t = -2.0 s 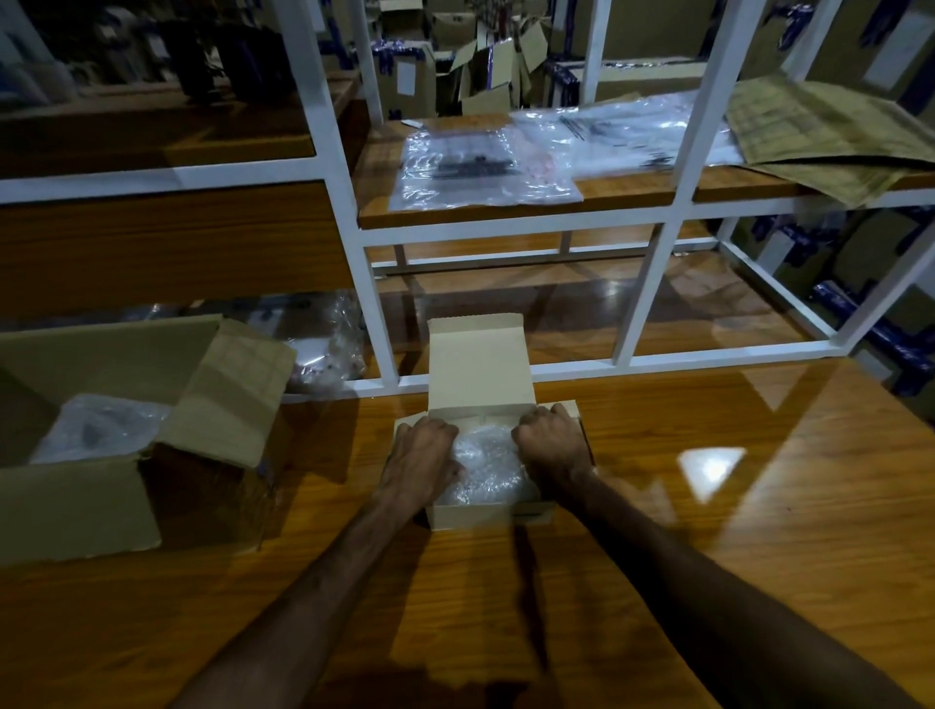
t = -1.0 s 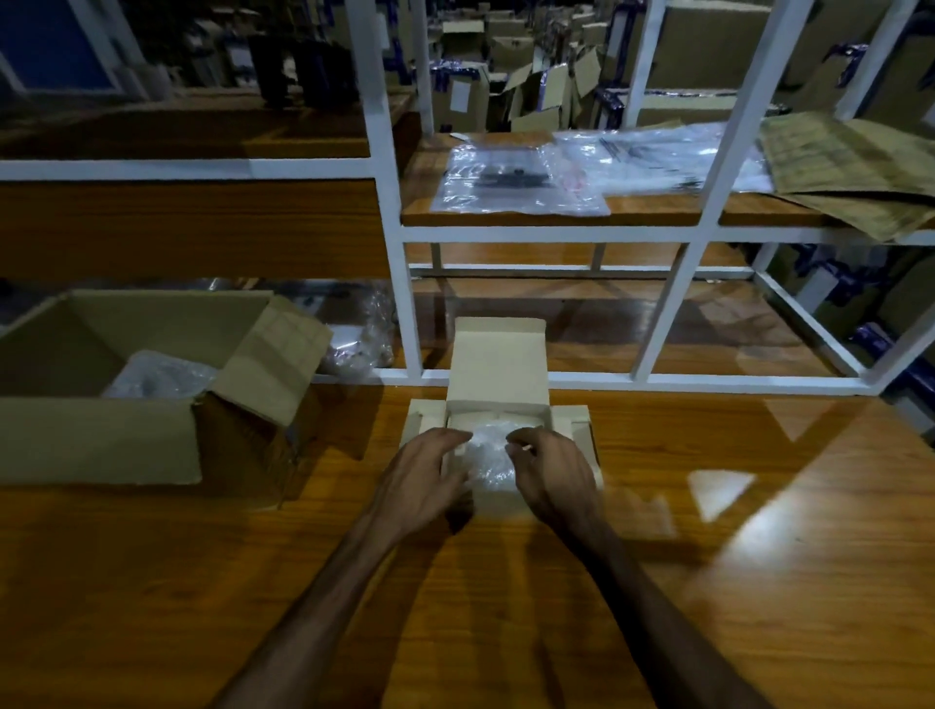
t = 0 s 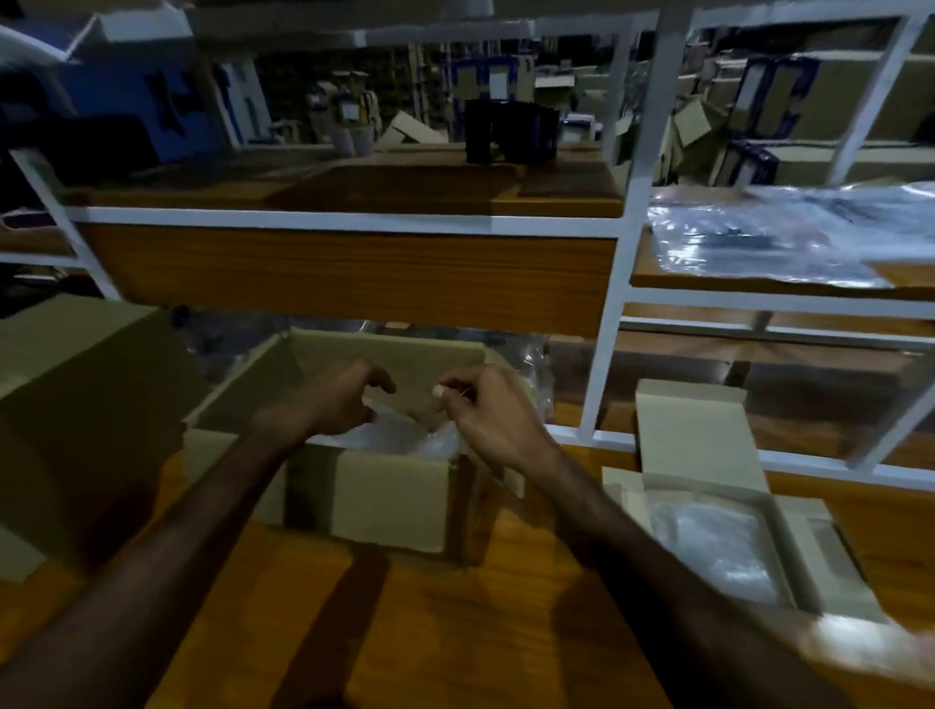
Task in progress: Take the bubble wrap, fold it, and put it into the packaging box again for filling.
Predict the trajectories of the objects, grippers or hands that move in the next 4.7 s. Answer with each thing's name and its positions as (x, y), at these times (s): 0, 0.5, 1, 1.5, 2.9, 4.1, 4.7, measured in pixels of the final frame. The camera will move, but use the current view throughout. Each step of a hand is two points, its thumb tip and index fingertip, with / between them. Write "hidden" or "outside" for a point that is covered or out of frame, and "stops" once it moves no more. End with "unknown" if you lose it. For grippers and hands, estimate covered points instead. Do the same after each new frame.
clear bubble wrap sheet: (392, 436) (386, 413) (438, 348) (474, 421) outside outside outside
left hand: (373, 416)/(390, 389) (372, 370)/(380, 362) (415, 315)/(412, 306) (501, 341)/(471, 373) (543, 651)/(491, 665) outside outside/(574, 618)
right hand: (439, 387)/(431, 391) (438, 366)/(432, 365) (457, 324)/(473, 308) (505, 317)/(510, 272) (761, 586)/(766, 585) outside/(692, 706) outside/(773, 694)

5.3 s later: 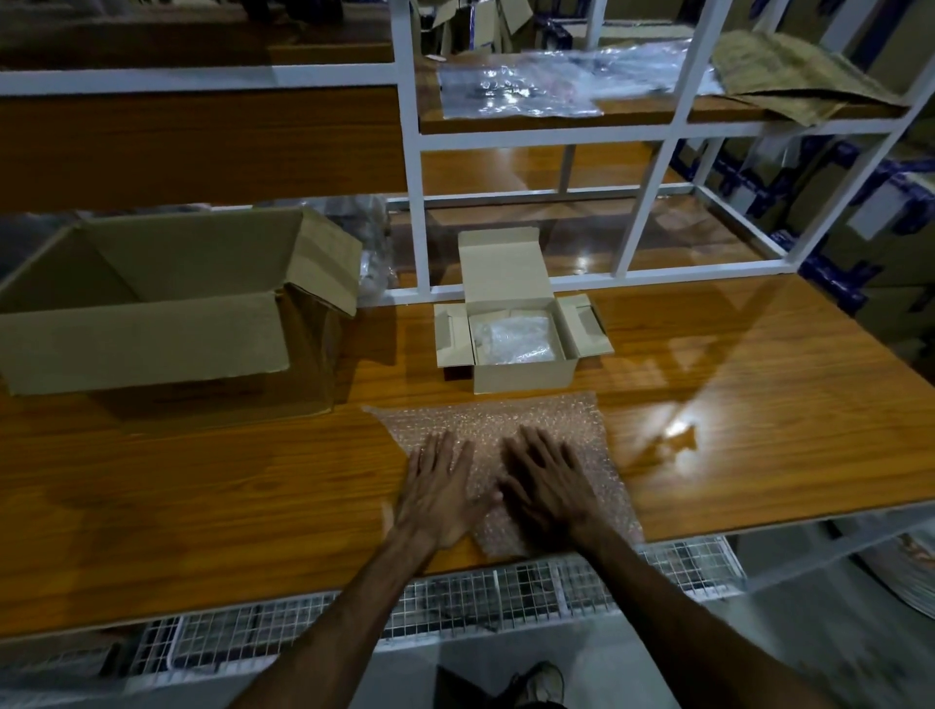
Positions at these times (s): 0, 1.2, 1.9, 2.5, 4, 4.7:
clear bubble wrap sheet: (511, 465) (518, 448) (471, 471) (515, 462) (503, 406) (525, 398)
left hand: (502, 489)/(467, 435) (458, 412)/(456, 422) (412, 456)/(412, 449) (469, 418)/(478, 421) (460, 400)/(453, 379) (469, 394)/(487, 389)
right hand: (502, 480)/(510, 434) (532, 403)/(532, 407) (535, 440)/(518, 417) (492, 473)/(486, 458) (545, 392)/(537, 382) (590, 394)/(573, 397)

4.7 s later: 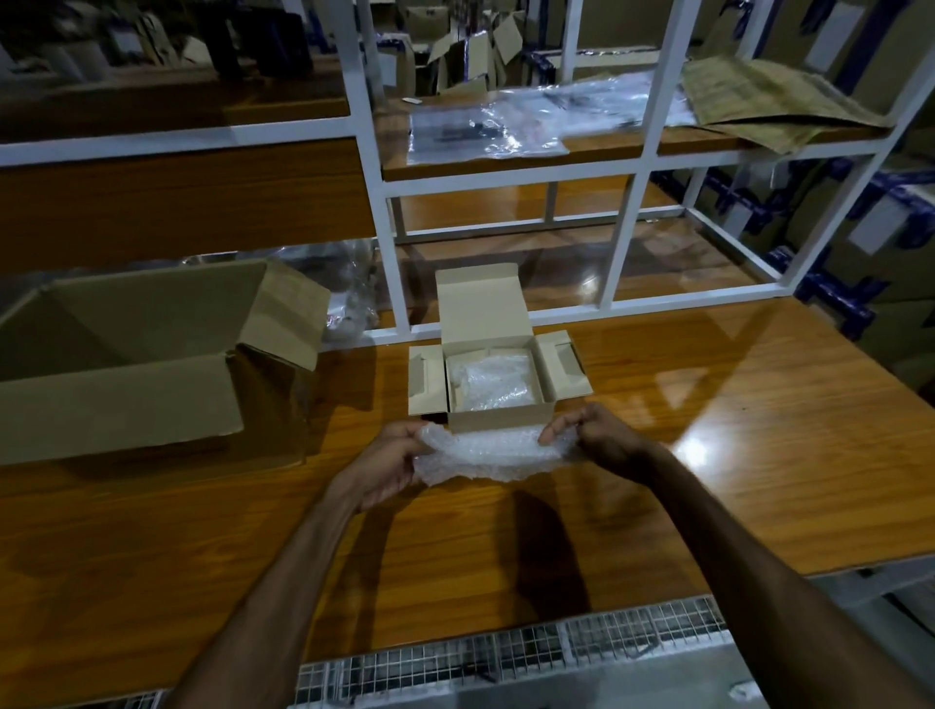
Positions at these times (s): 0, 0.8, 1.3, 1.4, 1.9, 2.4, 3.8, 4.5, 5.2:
clear bubble wrap sheet: (494, 450) (500, 391) (498, 385) stops
left hand: (435, 447)/(455, 442) (462, 389)/(475, 385) (471, 399)/(482, 388) (470, 400)/(483, 389) (484, 395)/(475, 408) (487, 402)/(473, 396) (500, 422)/(499, 404) (526, 437)/(512, 429) (495, 431)/(469, 419)
right hand: (563, 444)/(545, 448) (533, 385)/(532, 377) (522, 390)/(510, 385) (520, 390)/(507, 386) (519, 397)/(505, 388) (535, 392)/(523, 385) (546, 388)/(531, 384) (543, 395)/(522, 396) (544, 385)/(540, 380)

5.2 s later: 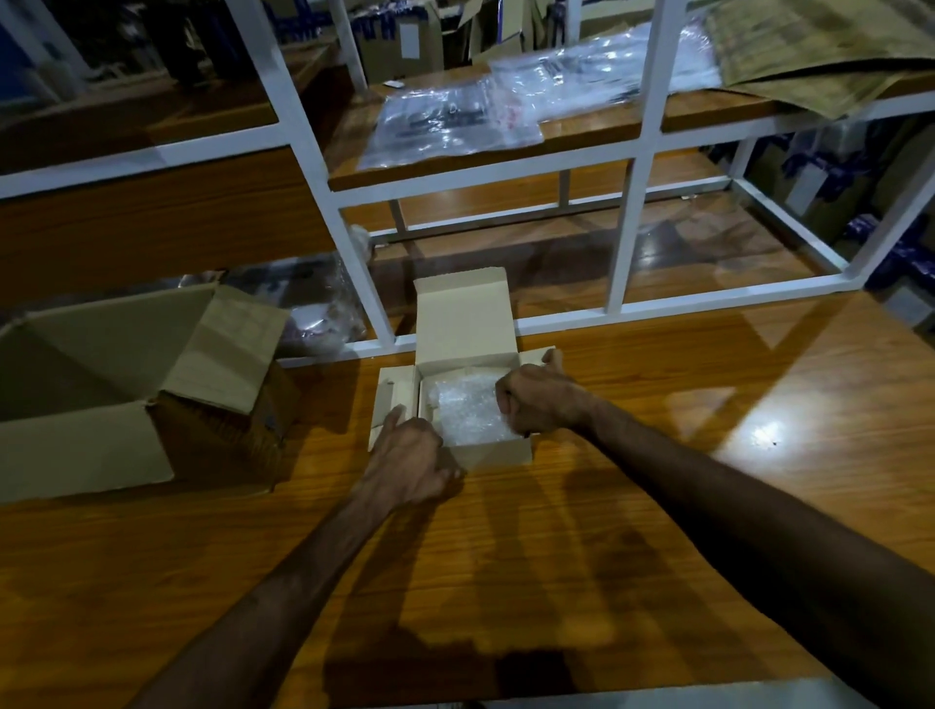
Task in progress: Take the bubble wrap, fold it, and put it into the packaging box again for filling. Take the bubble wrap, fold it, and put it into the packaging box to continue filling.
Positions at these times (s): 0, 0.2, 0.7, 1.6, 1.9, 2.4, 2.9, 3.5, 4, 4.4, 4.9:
long clear bubble wrap strip: hidden hidden hidden hidden hidden hidden hidden hidden hidden (106, 395) (178, 389)
left hand: (463, 467)/(439, 449) (458, 469)/(450, 447) (434, 462)/(434, 460) (468, 461)/(466, 457) (476, 458)/(468, 461) (470, 457)/(457, 445) (474, 465)/(457, 452) (410, 483)/(412, 457) (172, 439)/(182, 421) (59, 386)/(76, 373) (155, 420)/(192, 402)
right hand: (517, 417)/(510, 414) (509, 426)/(505, 412) (516, 432)/(510, 418) (517, 459)/(496, 443) (519, 463)/(505, 446) (495, 475)/(483, 446) (498, 461)/(483, 416) (469, 459)/(463, 437) (201, 389)/(194, 380) (96, 345)/(100, 338) (179, 347)/(167, 351)

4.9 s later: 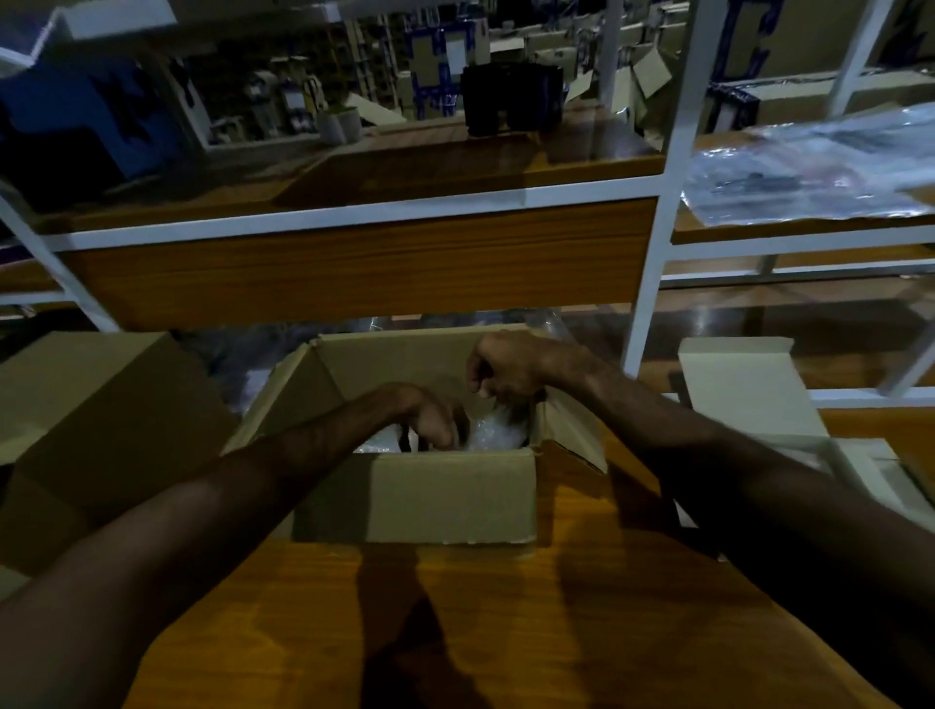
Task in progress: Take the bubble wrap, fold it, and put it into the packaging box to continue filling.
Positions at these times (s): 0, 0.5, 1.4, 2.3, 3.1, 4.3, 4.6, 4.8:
long clear bubble wrap strip: (467, 431) (436, 419) (467, 341) (716, 394) (833, 682) (779, 687) (781, 695) (825, 704)
left hand: (443, 463)/(462, 445) (437, 407)/(449, 405) (444, 294)/(442, 307) (645, 282)/(649, 303) (622, 644)/(635, 662) outside/(596, 669) (609, 677)/(554, 630) (662, 656)/(673, 635)
right hand: (487, 388)/(476, 390) (481, 389)/(466, 382) (493, 303)/(498, 289) (792, 446)/(759, 419) outside outside outside outside

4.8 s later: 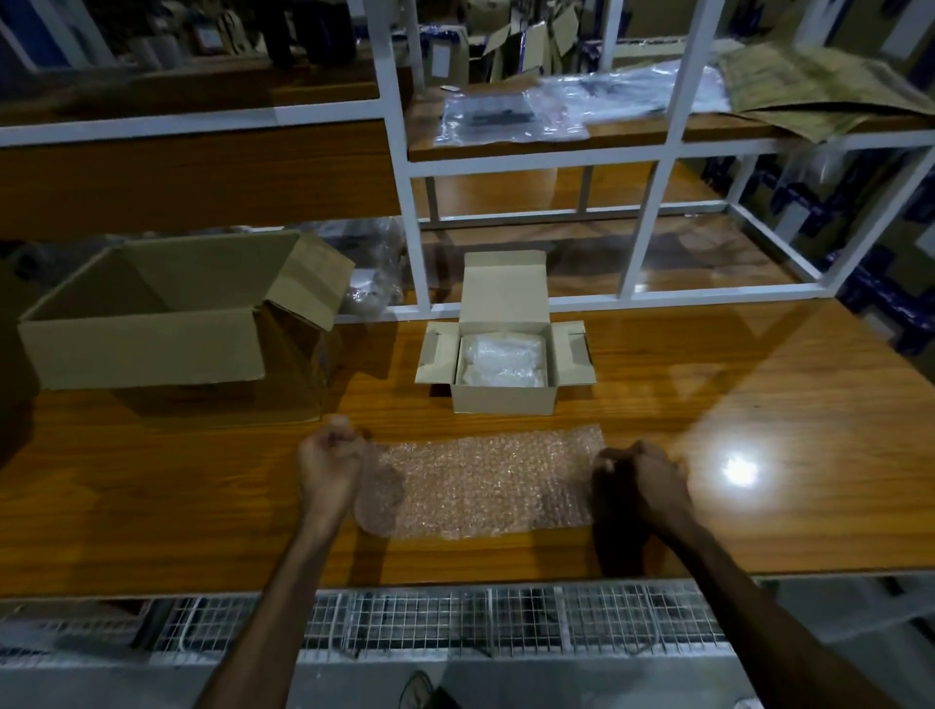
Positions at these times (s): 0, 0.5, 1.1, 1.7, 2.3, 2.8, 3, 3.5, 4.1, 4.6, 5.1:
long clear bubble wrap strip: (479, 484) (526, 466) (545, 470) (533, 480) (519, 479) (516, 486) (519, 482) (560, 489) (561, 484) (562, 483) (544, 467)
left hand: (356, 454)/(359, 436) (586, 459)/(582, 415) (539, 479)/(527, 445) (478, 488)/(468, 451) (456, 496)/(461, 443) (465, 504)/(463, 496) (470, 486)/(468, 482) (569, 502)/(570, 483) (539, 512)/(554, 505) (530, 513)/(530, 505) (506, 466)/(512, 454)
right hand: (612, 478)/(601, 456) (623, 472)/(600, 460) (583, 455)/(576, 426) (515, 490)/(535, 439) (494, 510)/(515, 454) (524, 509)/(527, 463) (525, 511)/(537, 463) (590, 469)/(579, 464) (565, 518)/(571, 464) (559, 504)/(588, 461) (574, 457)/(591, 395)

